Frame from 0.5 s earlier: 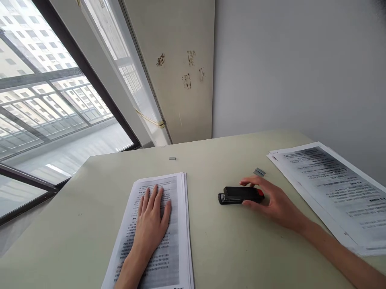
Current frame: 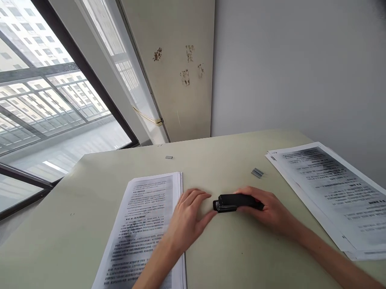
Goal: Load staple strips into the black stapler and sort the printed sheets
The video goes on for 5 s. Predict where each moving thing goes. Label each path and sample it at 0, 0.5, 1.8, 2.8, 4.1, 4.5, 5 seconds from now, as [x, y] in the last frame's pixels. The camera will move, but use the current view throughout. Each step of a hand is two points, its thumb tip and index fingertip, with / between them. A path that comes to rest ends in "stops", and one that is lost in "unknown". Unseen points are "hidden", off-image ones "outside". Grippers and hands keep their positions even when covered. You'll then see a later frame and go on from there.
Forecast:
left hand: [214, 211]/[212, 198] [222, 208]/[221, 204] [219, 215]/[216, 196] [222, 214]/[216, 198] [223, 209]/[223, 211] [212, 196]/[222, 204] [208, 203]/[214, 212]
right hand: [238, 205]/[233, 198] [247, 190]/[239, 193] [253, 191]/[242, 191] [254, 191]/[243, 195] [247, 194]/[246, 201] [249, 194]/[245, 196] [244, 201]/[240, 198]

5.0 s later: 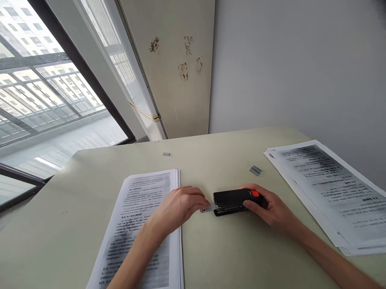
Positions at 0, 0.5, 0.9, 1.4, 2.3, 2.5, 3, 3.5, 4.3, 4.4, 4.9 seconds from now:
black stapler with orange button: [238, 201] [239, 202] [243, 201] [242, 208] [239, 196] [234, 201] [234, 204] stops
silver staple strip: [209, 208] hidden hidden hidden hidden hidden [231, 203] [240, 202] [266, 168] stops
left hand: [206, 202]/[212, 210] [211, 209]/[217, 213] [216, 213]/[223, 211] [216, 195]/[240, 227] [189, 181]/[191, 175] [198, 188]/[197, 175] [229, 209]/[239, 180] [238, 211]/[248, 177] [191, 195]/[192, 181] [187, 195]/[189, 184] [186, 197]/[189, 187]
right hand: [242, 199]/[238, 196] [244, 193]/[241, 198] [249, 189]/[244, 194] [241, 189]/[243, 198] [243, 200]/[237, 192] [239, 205]/[233, 197] [245, 209]/[241, 197] [247, 207]/[240, 200] [273, 168]/[273, 169] [273, 167]/[273, 170] [273, 171]/[273, 169]

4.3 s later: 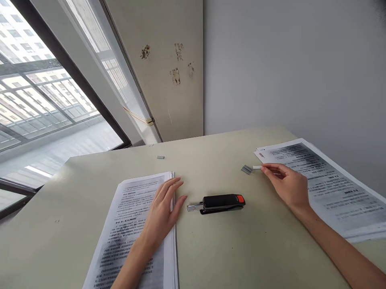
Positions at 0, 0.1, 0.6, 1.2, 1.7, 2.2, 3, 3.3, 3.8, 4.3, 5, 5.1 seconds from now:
left hand: [184, 197]/[186, 183] [181, 197]/[183, 186] [180, 200]/[182, 189] [180, 200]/[185, 194] [191, 212]/[192, 209] [205, 213]/[203, 206] [174, 199]/[169, 205] stops
right hand: [263, 167]/[264, 168] [264, 166]/[264, 169] [264, 170]/[264, 168] [235, 202]/[230, 196] [233, 207]/[228, 201] [232, 208]/[226, 201] [237, 192]/[232, 195] stops

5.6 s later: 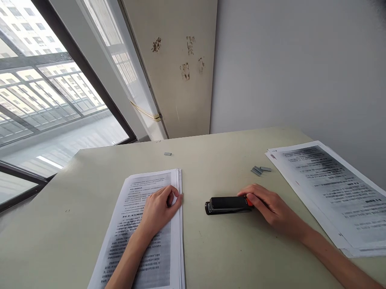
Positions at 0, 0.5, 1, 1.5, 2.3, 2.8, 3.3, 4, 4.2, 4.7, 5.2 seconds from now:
left hand: [179, 196]/[176, 200] [179, 196]/[176, 201] [212, 214]/[208, 204] [210, 209]/[210, 206] [192, 211]/[192, 209] [192, 214]/[191, 208] [179, 195]/[178, 199] [176, 184]/[175, 189] [167, 166]/[167, 165] unknown
right hand: [249, 195]/[240, 201] [248, 195]/[239, 201] [244, 206]/[237, 200] [241, 209]/[236, 201] stops

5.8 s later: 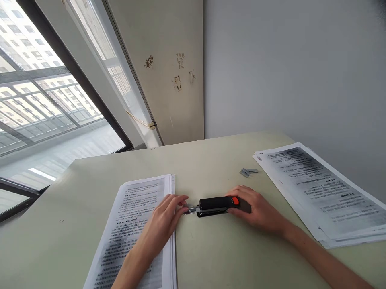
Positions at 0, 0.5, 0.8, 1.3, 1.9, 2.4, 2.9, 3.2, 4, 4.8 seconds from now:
left hand: [185, 207]/[189, 199] [187, 215]/[191, 207] [189, 215]/[192, 207] [181, 216]/[183, 211] [190, 209]/[193, 210] [200, 208]/[203, 210] [201, 208]/[204, 211] [201, 207]/[204, 211] [171, 201]/[168, 186] [132, 215]/[117, 204]

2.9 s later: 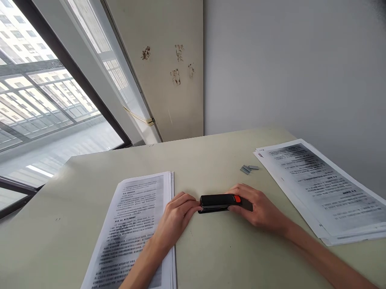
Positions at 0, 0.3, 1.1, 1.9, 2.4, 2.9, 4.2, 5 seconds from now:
printed sheet with dense text: [133, 230] [133, 230] [133, 230] [133, 232] [134, 236] [132, 224] [160, 200] [161, 201]
left hand: [200, 206]/[203, 209] [200, 206]/[204, 209] [170, 199]/[166, 183] [129, 213]/[114, 202] [111, 237]/[98, 233] [97, 219]/[98, 225] [135, 198]/[139, 197] [135, 197]/[139, 198]

